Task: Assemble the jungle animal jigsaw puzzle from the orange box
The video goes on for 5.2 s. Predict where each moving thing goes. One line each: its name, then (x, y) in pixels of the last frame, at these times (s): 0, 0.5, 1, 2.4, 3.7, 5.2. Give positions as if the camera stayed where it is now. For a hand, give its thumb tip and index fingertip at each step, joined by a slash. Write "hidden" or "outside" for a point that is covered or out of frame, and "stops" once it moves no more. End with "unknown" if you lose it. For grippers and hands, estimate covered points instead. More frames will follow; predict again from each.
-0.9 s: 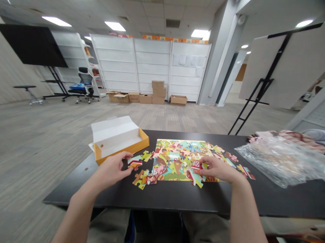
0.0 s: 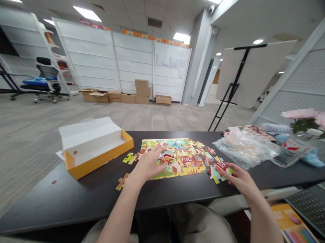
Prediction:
red barn puzzle piece with white window: (220, 168) (220, 173) (220, 173) (220, 173) hidden (157, 141)
puzzle piece with red and white roof stripe: (167, 157) (138, 140) (129, 142) (157, 143) (157, 143) hidden
left hand: (164, 161)/(166, 151) (139, 146)/(136, 140) (124, 149)/(122, 142) (153, 145)/(155, 138) (153, 143)/(154, 139) (156, 145)/(156, 135)
right hand: (218, 168)/(220, 164) (209, 155)/(210, 154) (146, 146)/(143, 144) (171, 151)/(167, 151) (180, 144)/(177, 142) (160, 138)/(162, 141)

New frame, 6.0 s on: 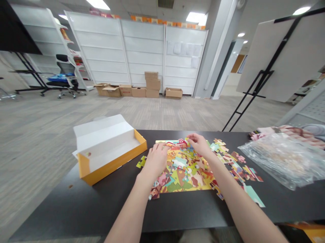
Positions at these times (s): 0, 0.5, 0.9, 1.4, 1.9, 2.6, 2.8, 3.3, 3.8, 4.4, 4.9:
red barn puzzle piece with white window: (180, 142) (176, 143) (176, 143) (171, 146) (168, 150) (169, 150) (169, 151) (165, 151) stops
left hand: (166, 153)/(171, 149) (172, 156)/(172, 149) (172, 156)/(172, 150) (168, 155)/(167, 143) (166, 156)/(166, 154) (166, 156)/(166, 155) (166, 156)/(166, 153) (162, 154)/(162, 151) (154, 152)/(158, 149) (145, 167)/(148, 163) (140, 166)/(143, 161)
right hand: (187, 139)/(187, 138) (184, 139)/(182, 139) (184, 141)/(181, 140) (177, 144)/(178, 144) (173, 151)/(173, 148) (175, 154)/(174, 150) (175, 154)/(174, 149) (173, 150)/(170, 150) (176, 148)/(174, 147) (179, 148)/(178, 150) (178, 147)/(178, 148)

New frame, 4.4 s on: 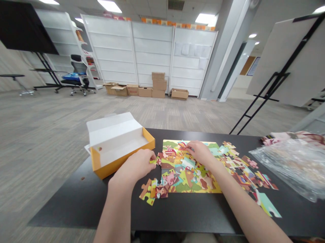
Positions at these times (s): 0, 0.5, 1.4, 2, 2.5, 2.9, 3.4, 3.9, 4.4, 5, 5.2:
red barn puzzle piece with white window: (170, 152) (170, 152) (170, 152) (170, 152) (170, 152) (170, 152) (172, 154) (171, 160) stops
dark red puzzle piece with crossed window: hidden hidden (232, 189) (236, 189) (234, 187) (194, 146) (181, 143) (178, 145) (177, 146) (171, 154) (168, 152)
brown and green puzzle piece: hidden hidden hidden (176, 174) (180, 189) (177, 190) stops
left hand: (154, 165)/(156, 161) (148, 164)/(151, 159) (163, 168)/(167, 158) (172, 180)/(176, 163) (174, 199)/(178, 185) (163, 157)/(164, 154) (172, 157)/(171, 147) (165, 162)/(166, 150) (156, 162)/(159, 155) (168, 160)/(173, 150) (164, 161)/(169, 149)
right hand: (187, 148)/(185, 150) (185, 148)/(185, 149) (214, 135)/(213, 137) (230, 187)/(235, 186) (228, 190)/(235, 188) (194, 148)/(193, 145) (182, 142)/(183, 140) (180, 145)/(180, 143) (179, 146)/(179, 144) (173, 152)/(172, 150) (173, 151)/(172, 150)

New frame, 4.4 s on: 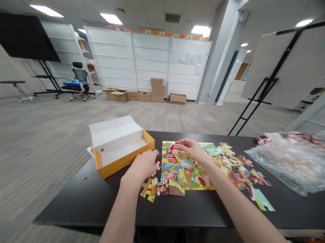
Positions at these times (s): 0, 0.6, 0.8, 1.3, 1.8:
dark red puzzle piece with crossed window: (175, 146) (170, 153) (167, 152) (169, 156) (169, 156)
left hand: (155, 162)/(159, 155) (168, 160)/(172, 150) (164, 161)/(168, 150) (158, 162)/(164, 156) (160, 162)/(164, 159)
right hand: (177, 146)/(177, 144) (172, 152)/(171, 150) (172, 151)/(171, 150) (172, 163)/(172, 158) (172, 163)/(172, 158)

